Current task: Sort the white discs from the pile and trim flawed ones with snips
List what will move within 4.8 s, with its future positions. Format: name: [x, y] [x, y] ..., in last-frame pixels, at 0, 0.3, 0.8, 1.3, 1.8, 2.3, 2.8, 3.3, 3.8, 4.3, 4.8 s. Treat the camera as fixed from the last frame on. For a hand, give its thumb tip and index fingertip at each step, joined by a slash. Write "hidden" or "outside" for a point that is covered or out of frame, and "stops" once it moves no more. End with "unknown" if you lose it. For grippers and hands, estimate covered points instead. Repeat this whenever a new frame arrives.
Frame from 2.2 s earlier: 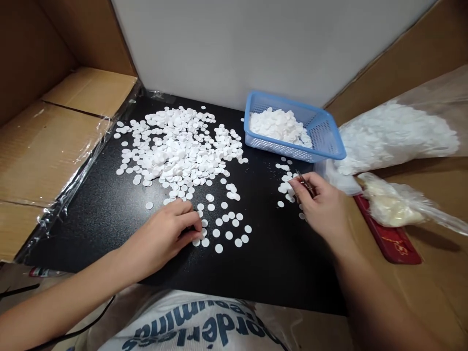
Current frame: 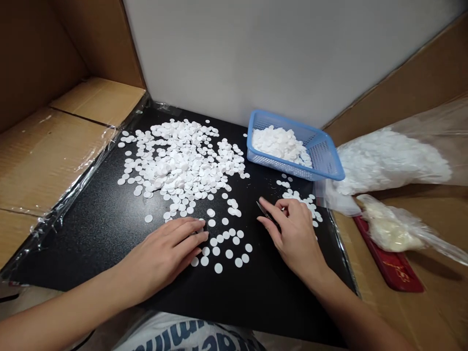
metal thread snips: [265, 211] [269, 220] [269, 220] [269, 220] [269, 220] [269, 220] [269, 220] [269, 220] [269, 220] [270, 214] [271, 211]
left hand: [198, 249]/[210, 237] [200, 249]/[209, 236] [194, 265]/[209, 249] [177, 257]/[191, 253] [169, 252]/[182, 250] [168, 258]/[182, 255] [194, 270]/[206, 240] [194, 282]/[207, 257] [191, 228]/[200, 229] [204, 218]/[201, 225] [204, 216]/[205, 225]
right hand: [263, 214]/[257, 202] [220, 224]/[217, 227] [217, 221]/[213, 229] [221, 220]/[223, 229] [230, 217]/[224, 220] [254, 223]/[248, 232] [227, 249]/[210, 224] [216, 224]/[209, 215] [219, 229]/[215, 235] [237, 213]/[235, 219] [239, 208]/[233, 212]

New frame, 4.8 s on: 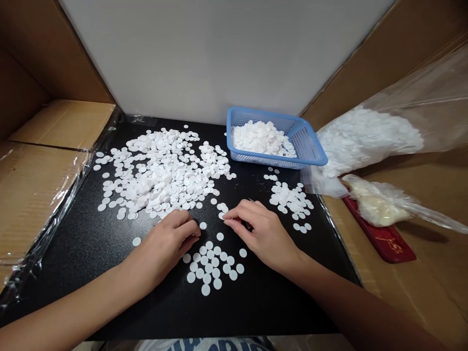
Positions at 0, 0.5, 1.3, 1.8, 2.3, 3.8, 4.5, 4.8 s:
metal thread snips: [259, 213] [261, 210] [279, 186] [275, 190] [238, 213] [258, 192] [265, 194] [265, 194]
left hand: [194, 231]/[197, 240] [205, 219]/[205, 226] [223, 205]/[223, 209] [224, 205]/[225, 205] [232, 211]/[233, 213] [213, 212]/[209, 221] [212, 220]/[215, 222] [210, 219]/[210, 227]
right hand: [229, 216]/[224, 221] [262, 215]/[263, 211] [266, 190]/[257, 182] [268, 188]/[259, 170] [249, 216]/[235, 200] [258, 191]/[254, 185] [224, 227]/[226, 235] [234, 217]/[236, 229]

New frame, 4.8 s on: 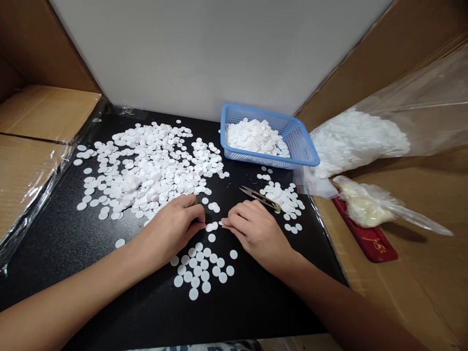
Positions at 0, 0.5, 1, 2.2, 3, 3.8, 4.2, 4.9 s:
left hand: [200, 220]/[200, 229] [208, 227]/[210, 228] [198, 209]/[207, 214] [172, 190]/[177, 190] [170, 189]/[179, 186] [218, 289]/[223, 230] [213, 269]/[214, 242] [197, 220]/[201, 221]
right hand: [226, 218]/[227, 231] [220, 227]/[217, 224] [220, 215]/[216, 221] [240, 209]/[226, 214] [251, 198]/[244, 200] [220, 212]/[216, 216] [233, 223]/[231, 228] [218, 210]/[220, 219]

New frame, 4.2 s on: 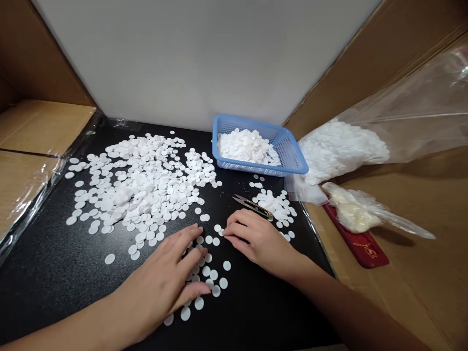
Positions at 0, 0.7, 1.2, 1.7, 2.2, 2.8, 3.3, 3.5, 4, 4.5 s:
metal thread snips: [253, 207] [253, 207] [253, 207] [253, 207] [253, 207] [246, 197] [250, 198] [249, 203] [240, 208] [241, 208]
white disc: hidden hidden hidden hidden [217, 229] [229, 200] [229, 206] [229, 205] [232, 206] [233, 207]
left hand: [206, 284]/[208, 255] [190, 233]/[195, 233] [193, 223]/[194, 230] [192, 219]/[196, 224] [216, 230]/[218, 225] [233, 198]/[232, 203] [234, 202]/[228, 206] [233, 203]/[231, 201] [236, 205]/[237, 208] [239, 204]/[239, 209]
right hand: [227, 234]/[224, 240] [211, 222]/[214, 230] [215, 214]/[217, 221] [230, 223]/[226, 229] [220, 226]/[222, 231] [250, 198]/[243, 196] [256, 202]/[241, 181] [254, 205]/[240, 184] [249, 212]/[232, 196] [250, 212]/[233, 196]

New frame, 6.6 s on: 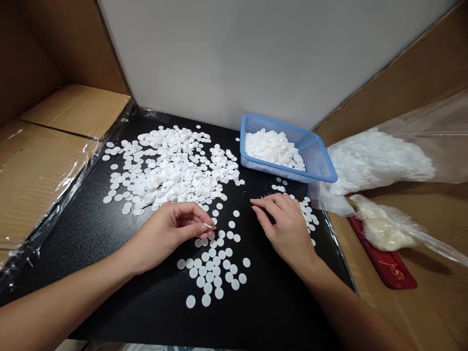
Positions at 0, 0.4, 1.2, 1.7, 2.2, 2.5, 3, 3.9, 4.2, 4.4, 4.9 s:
left hand: [215, 225]/[213, 230] [214, 225]/[215, 230] [188, 184]/[191, 180] [173, 179]/[177, 176] [167, 182]/[171, 181] [173, 192]/[180, 195] [178, 225]/[183, 227] [184, 225]/[181, 228] [190, 222]/[185, 228] [194, 224]/[195, 226] [196, 224]/[204, 226]
right hand: [256, 206]/[249, 203] [244, 216]/[231, 213] [296, 190]/[295, 200] [236, 230]/[222, 233] [213, 218]/[210, 228] [214, 219]/[214, 228] [211, 212]/[207, 222] [221, 229]/[209, 229] [204, 240]/[204, 243] [234, 216]/[233, 221] [277, 195]/[273, 201]

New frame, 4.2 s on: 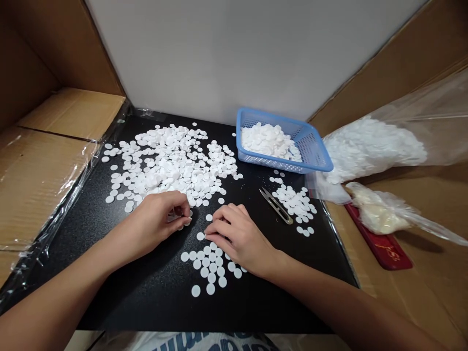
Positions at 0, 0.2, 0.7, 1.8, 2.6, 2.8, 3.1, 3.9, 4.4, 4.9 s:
white disc: [143, 237] [143, 237] [143, 237] [143, 237] [143, 237] [143, 237] [143, 237] [143, 237] [143, 237] [159, 234]
left hand: [190, 217]/[186, 223] [195, 218]/[196, 220] [197, 219]/[205, 220] [175, 206]/[181, 208] [187, 254]/[191, 255] [197, 260]/[198, 251] [207, 273]/[208, 243] [184, 238]/[200, 239] [198, 255]/[215, 249] [153, 237]/[157, 238]
right hand: [205, 233]/[205, 237] [233, 208]/[232, 214] [274, 187]/[271, 193] [287, 190]/[294, 203] [230, 220]/[208, 214] [223, 235]/[199, 221] [247, 219]/[232, 205] [233, 236]/[235, 242] [225, 211]/[212, 210] [199, 233]/[190, 234]

